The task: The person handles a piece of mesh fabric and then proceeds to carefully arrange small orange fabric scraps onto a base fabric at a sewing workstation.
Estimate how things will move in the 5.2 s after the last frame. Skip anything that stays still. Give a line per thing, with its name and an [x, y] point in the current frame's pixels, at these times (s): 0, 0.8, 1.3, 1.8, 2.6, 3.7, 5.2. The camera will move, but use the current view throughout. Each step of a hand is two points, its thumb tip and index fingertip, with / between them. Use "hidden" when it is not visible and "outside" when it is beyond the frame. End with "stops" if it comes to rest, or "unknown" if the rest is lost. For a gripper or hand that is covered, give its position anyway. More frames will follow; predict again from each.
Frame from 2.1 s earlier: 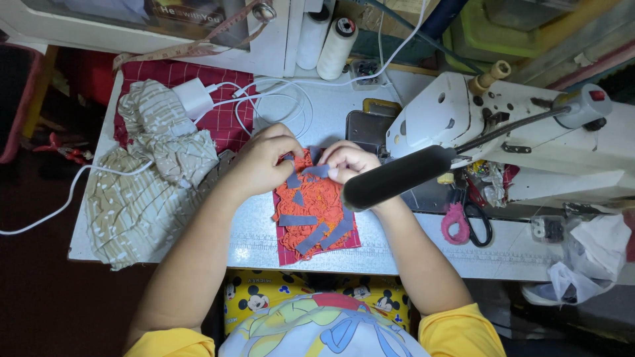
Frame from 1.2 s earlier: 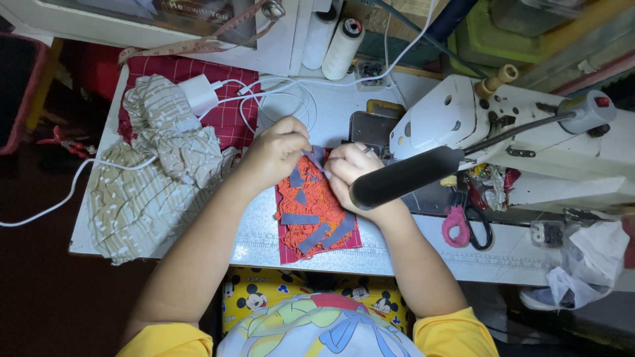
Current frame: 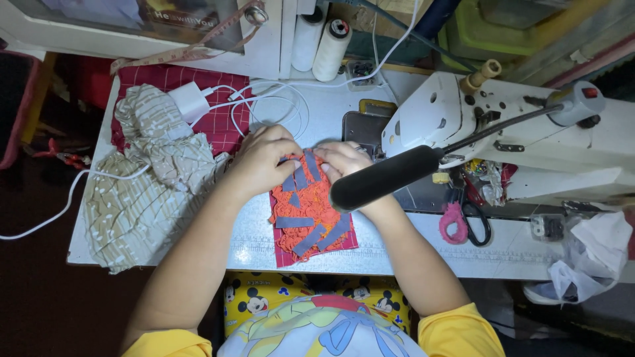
left hand: [295, 164]/[298, 154] [294, 158]/[300, 146] [312, 171]/[314, 154] [300, 159]/[310, 157] [294, 152]/[306, 148] [283, 157]/[292, 159] [286, 153]/[297, 158]
right hand: [323, 162]/[314, 154] [338, 153]/[327, 147] [331, 172]/[323, 159] [327, 176]/[325, 169] [322, 183]/[322, 174] [322, 180]/[323, 175] [319, 185]/[314, 184]

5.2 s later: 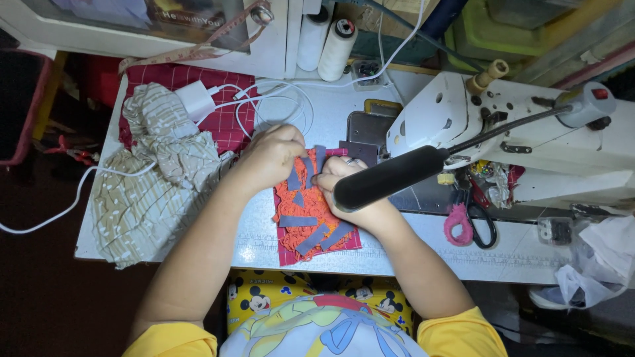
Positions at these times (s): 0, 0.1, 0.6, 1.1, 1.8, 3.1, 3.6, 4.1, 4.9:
left hand: [290, 152]/[301, 157] [285, 150]/[299, 151] [289, 163]/[293, 155] [336, 248]/[338, 237] [336, 243]/[340, 238] [344, 205]/[339, 173] [339, 204]/[339, 175] [328, 192]/[330, 171] [285, 166]/[300, 147]
right hand: [323, 185]/[319, 184] [325, 183]/[320, 182] [358, 181]/[350, 169] [350, 200]/[349, 200] [348, 201]/[351, 203] [375, 194]/[372, 166] [380, 193]/[373, 168] [343, 158]/[334, 149] [334, 155]/[332, 150]

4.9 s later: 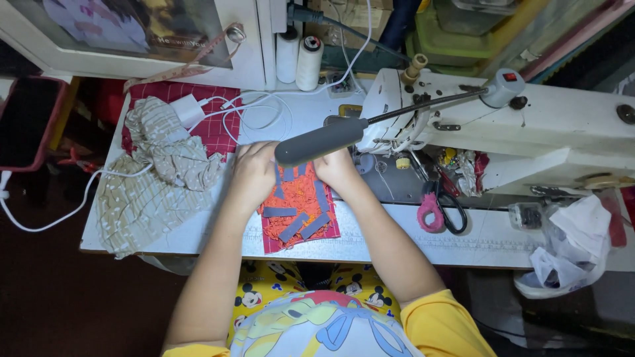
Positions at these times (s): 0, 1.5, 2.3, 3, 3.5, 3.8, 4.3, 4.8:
left hand: [265, 161]/[278, 144] [258, 169]/[265, 160] [314, 206]/[322, 197] [304, 186]/[314, 169] [323, 240]/[313, 182] [320, 233]/[315, 184] [320, 231]/[313, 193] [319, 223]/[315, 222]
right hand: [313, 152]/[312, 149] [319, 162]/[309, 160] [332, 209]/[330, 204] [320, 211]/[326, 204] [324, 208]/[328, 206] [330, 208]/[335, 207] [346, 213]/[343, 209] [339, 217]/[341, 217]

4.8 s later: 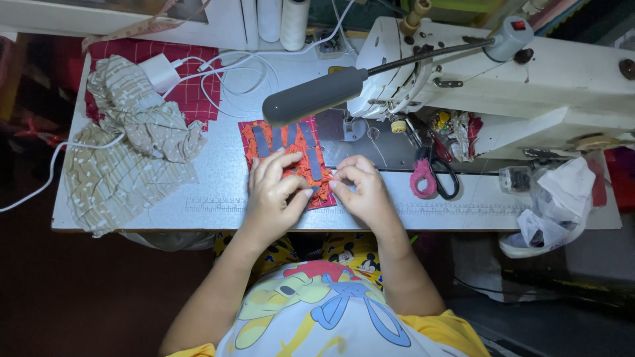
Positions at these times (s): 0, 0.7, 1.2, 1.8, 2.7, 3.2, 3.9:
left hand: [311, 193]/[307, 191] [301, 177]/[293, 180] [308, 192]/[301, 183] [299, 179]/[293, 171] [284, 166]/[294, 154] [274, 156]/[271, 147] [280, 150]/[267, 140]
right hand: [331, 185]/[334, 185] [324, 186]/[320, 184] [321, 181]/[317, 170] [324, 160]/[314, 154] [303, 146]/[304, 125] [308, 139]/[305, 119] [294, 148]/[289, 145]

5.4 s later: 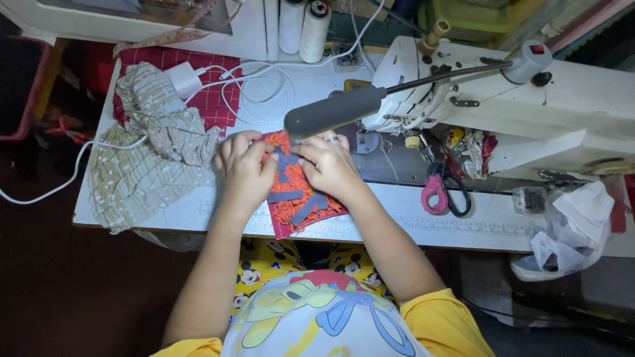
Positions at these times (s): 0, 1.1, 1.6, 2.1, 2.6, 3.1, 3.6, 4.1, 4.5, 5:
gray fabric strip: [285, 196] [285, 196] [286, 196] [292, 186] [291, 186] hidden hidden hidden hidden hidden
left hand: [270, 158]/[269, 153] [303, 159]/[298, 133] [284, 201]/[279, 192] [286, 190]/[279, 189] [288, 201]/[285, 195] [302, 201]/[298, 175] [324, 191]/[316, 158] [330, 189]/[323, 159] [329, 194]/[323, 162] [316, 195]/[321, 169]
right hand: [299, 163]/[293, 154] [322, 132]/[314, 126] [317, 159]/[314, 157] [312, 184]/[313, 180] [307, 182]/[312, 181] [340, 171]/[328, 158] [349, 177]/[344, 155] [345, 191]/[340, 175] [342, 190]/[343, 187] [342, 197]/[345, 188]

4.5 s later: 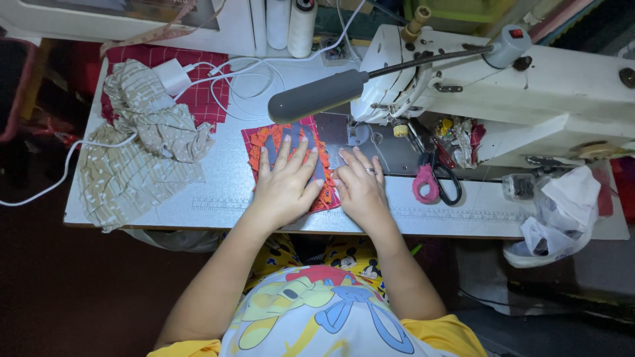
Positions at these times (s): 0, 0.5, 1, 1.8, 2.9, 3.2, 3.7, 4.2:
left hand: [322, 186]/[315, 154] [309, 187]/[313, 162] [300, 185]/[306, 159] [303, 182]/[297, 150] [320, 189]/[310, 157] [296, 171]/[296, 148] [307, 184]/[306, 155] [322, 181]/[314, 152]
right hand: [335, 182]/[336, 179] [335, 189]/[338, 179] [351, 179]/[353, 182] [335, 149]/[327, 147] [342, 167]/[344, 168] [322, 159]/[325, 159] [338, 162]/[332, 153] [329, 171]/[332, 173]

